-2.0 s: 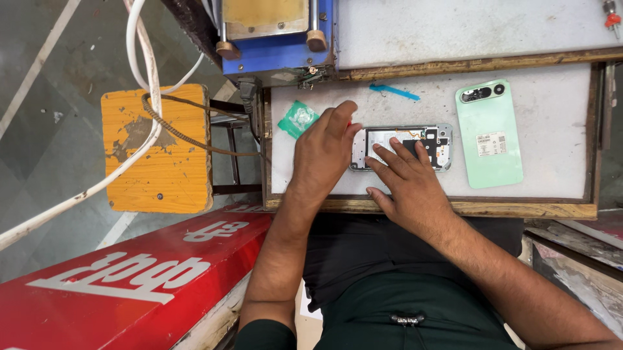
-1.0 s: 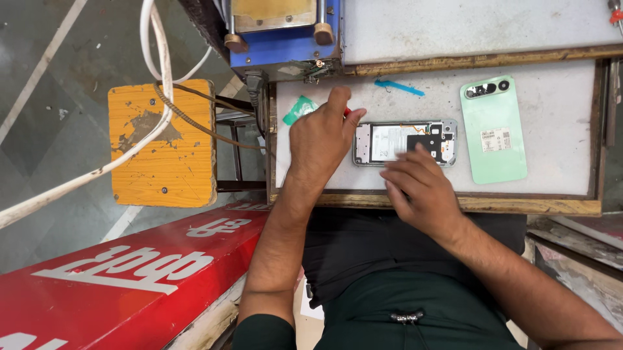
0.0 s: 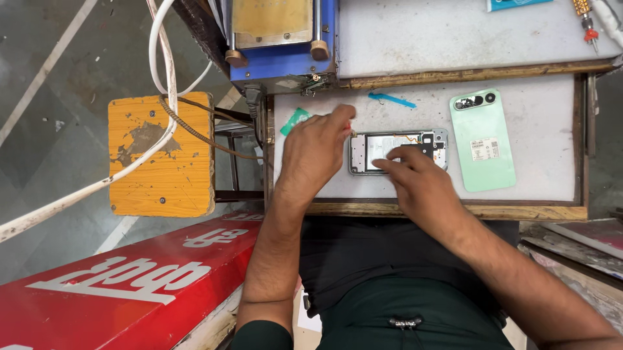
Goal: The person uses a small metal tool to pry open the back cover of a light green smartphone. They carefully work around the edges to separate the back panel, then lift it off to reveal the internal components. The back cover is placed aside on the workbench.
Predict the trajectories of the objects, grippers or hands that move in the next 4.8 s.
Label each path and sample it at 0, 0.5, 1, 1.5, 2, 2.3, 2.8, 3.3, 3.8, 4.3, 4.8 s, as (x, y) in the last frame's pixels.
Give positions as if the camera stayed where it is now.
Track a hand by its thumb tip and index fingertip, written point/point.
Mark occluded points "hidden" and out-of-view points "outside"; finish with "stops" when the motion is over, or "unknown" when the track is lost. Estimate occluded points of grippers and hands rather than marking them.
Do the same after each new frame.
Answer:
left hand: (352, 128)/(347, 108) (355, 127)/(349, 106) (353, 128)/(348, 107) (352, 126)/(351, 106) (355, 122)/(346, 101) (357, 129)/(353, 105) (351, 131)/(352, 105) (358, 128)/(365, 97) (361, 126)/(369, 89) (358, 125)/(365, 90) (360, 127)/(366, 97)
right hand: (394, 177)/(378, 162) (364, 168)/(362, 151) (364, 163)/(361, 142) (368, 162)/(360, 149) (373, 163)/(363, 149) (372, 162)/(362, 149) (373, 163)/(362, 150) (373, 164)/(364, 152) (376, 165)/(366, 154) stops

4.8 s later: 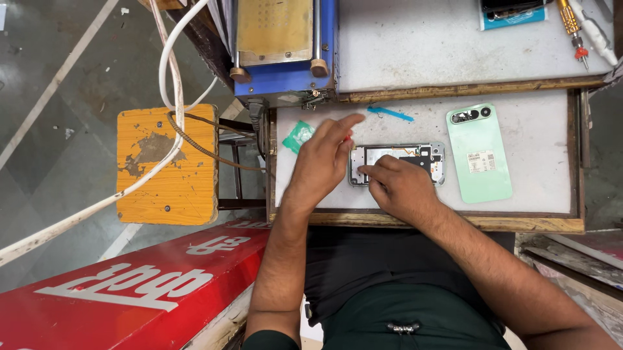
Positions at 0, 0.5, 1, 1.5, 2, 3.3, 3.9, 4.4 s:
light green smartphone body: (396, 163) (396, 163) (396, 163) (399, 165) (398, 162) (420, 149) (413, 136) (404, 136)
small red screwdriver: (348, 139) (346, 141) (328, 146) (313, 150) stops
left hand: (356, 141)/(361, 113) (355, 142)/(360, 111) (316, 155)/(327, 124) (388, 193)/(389, 158) (388, 189)/(388, 158) (417, 160)/(416, 143) (426, 150)/(418, 129) (437, 140)/(427, 131)
right hand: (373, 180)/(360, 170) (378, 192)/(364, 185) (479, 170)/(475, 158) (453, 179)/(464, 146) (431, 189)/(430, 163) (443, 164)/(441, 140) (447, 143)/(448, 129) (448, 139)/(451, 127)

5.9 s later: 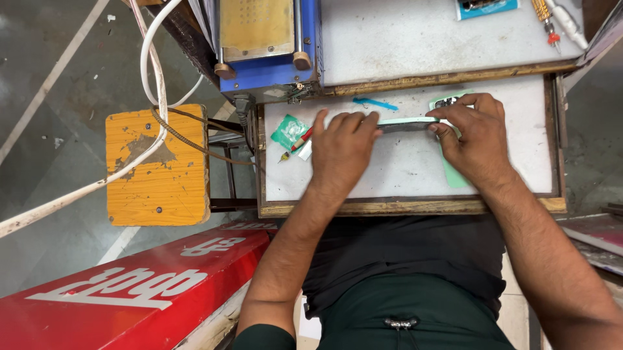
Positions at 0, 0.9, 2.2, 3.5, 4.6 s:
light green smartphone body: (387, 125) (367, 127) (373, 141) (386, 140) (392, 143)
left hand: (385, 132)/(380, 116) (358, 131)/(351, 124) (349, 147)/(342, 134) (369, 147)/(363, 138) (391, 148)/(386, 137)
right hand: (430, 127)/(429, 116) (386, 131)/(386, 115) (381, 146)/(382, 124) (407, 127)/(404, 115) (391, 142)/(393, 125)

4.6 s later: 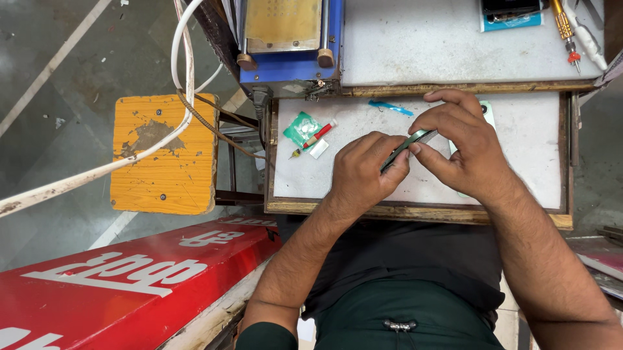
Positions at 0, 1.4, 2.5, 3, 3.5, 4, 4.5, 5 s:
light green smartphone body: (409, 149) (416, 144) (401, 136) (395, 138) (396, 143) (386, 146) stops
left hand: (407, 154)/(403, 142) (411, 150)/(408, 130) (387, 133)/(377, 127) (390, 142)/(374, 132) (380, 140)/(369, 141) (367, 148)/(360, 156) (368, 153)/(361, 157) (358, 149)/(351, 136)
right hand: (407, 148)/(411, 131) (429, 147)/(416, 130) (397, 140)/(385, 97) (396, 149)/(381, 98) (390, 152)/(376, 97) (377, 162)/(361, 108) (384, 155)/(369, 100) (369, 155)/(368, 100)

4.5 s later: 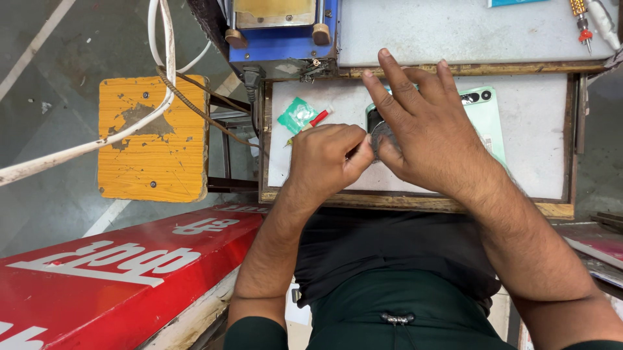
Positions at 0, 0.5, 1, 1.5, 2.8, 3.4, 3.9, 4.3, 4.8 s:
light green smartphone body: (391, 129) (387, 132) (389, 129) (389, 130) (394, 120) (390, 123) (381, 123) stops
left hand: (365, 136)/(358, 141) (355, 132)/(348, 118) (372, 124)/(358, 129) (349, 124)/(342, 127) (386, 133)/(367, 130) (330, 130)/(327, 123) (366, 134)/(354, 123) (359, 131)/(351, 135) (364, 131)/(352, 113)
right hand: (382, 139)/(367, 79) (366, 139)/(366, 78) (370, 136)/(365, 80) (372, 134)/(371, 74) (393, 134)/(397, 88) (385, 138)/(386, 92) (372, 145)/(372, 98) stops

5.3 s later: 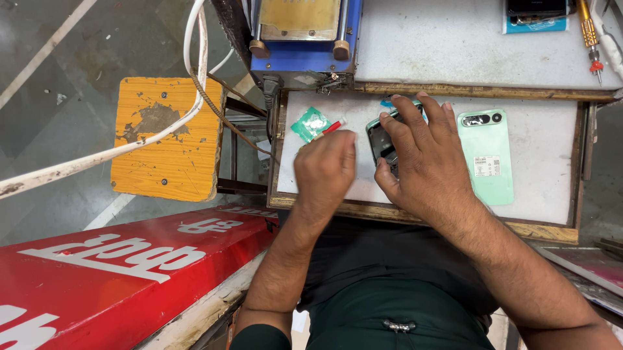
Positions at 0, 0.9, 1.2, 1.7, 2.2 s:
left hand: (353, 135)/(350, 133) (368, 135)/(361, 134) (373, 139)/(360, 137) (365, 136)/(356, 139) (348, 138)/(342, 120)

